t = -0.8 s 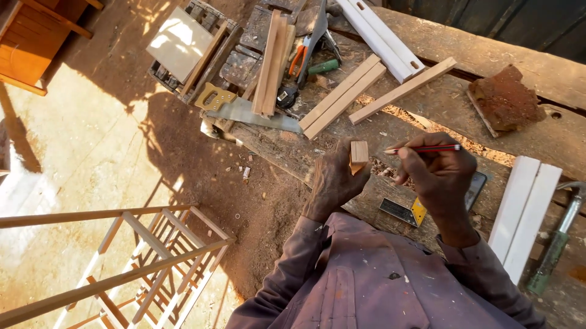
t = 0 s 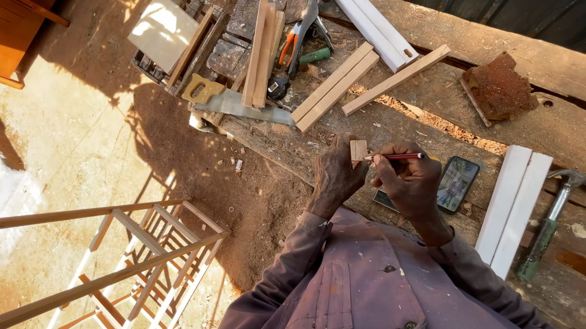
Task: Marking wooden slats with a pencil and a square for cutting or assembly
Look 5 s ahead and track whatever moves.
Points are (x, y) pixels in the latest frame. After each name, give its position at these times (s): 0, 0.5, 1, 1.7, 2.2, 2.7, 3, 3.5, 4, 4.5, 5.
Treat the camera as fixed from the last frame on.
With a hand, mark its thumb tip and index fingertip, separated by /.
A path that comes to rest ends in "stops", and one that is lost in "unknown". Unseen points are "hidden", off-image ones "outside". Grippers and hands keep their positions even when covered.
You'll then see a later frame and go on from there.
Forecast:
wooden slat: (358, 153) (360, 155) (328, 136) (329, 124) (321, 126) (334, 144) (334, 146) (329, 153) (357, 154) (376, 167) (377, 168)
red pencil: (396, 156) (398, 144) (412, 153) (382, 184) (383, 194) (389, 184) (386, 184) (397, 182) (384, 151) (463, 86) (420, 124)
left hand: (360, 163)/(357, 142) (361, 162)/(361, 145) (348, 155)/(336, 154) (326, 125)/(339, 128) (319, 124)/(332, 130) (329, 133)/(341, 147) (327, 136)/(339, 149) (321, 136)/(331, 150) (365, 157)/(370, 172) (395, 171)/(393, 162) (396, 165)/(389, 154)
right hand: (379, 157)/(380, 157) (380, 145)/(382, 144) (395, 155)/(397, 154) (368, 187)/(369, 184) (372, 199)/(370, 198) (371, 183)/(373, 180) (371, 182)/(373, 179) (383, 182)/(384, 181) (367, 155)/(371, 151) (428, 88)/(429, 90) (401, 123)/(406, 121)

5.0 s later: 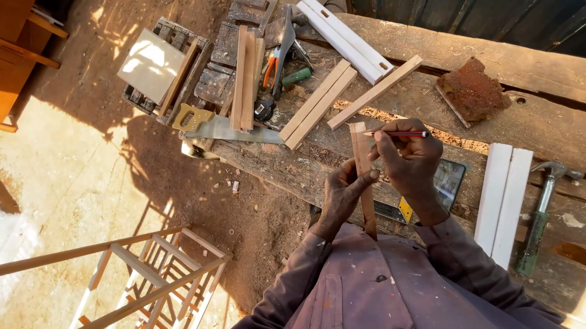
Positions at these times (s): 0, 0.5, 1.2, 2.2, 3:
wooden slat: (363, 178) (368, 178) (354, 173) (343, 169) (350, 169)
red pencil: (396, 133) (404, 133) (421, 114) (375, 158) (432, 174)
left hand: (381, 174)/(374, 163) (385, 174)/(376, 161) (373, 171)/(358, 161) (355, 173)/(351, 157) (356, 181)/(344, 178)
right hand: (379, 133)/(383, 132) (386, 132)/(390, 131) (397, 114)/(403, 112) (362, 162)/(361, 161) (416, 174)/(417, 176)

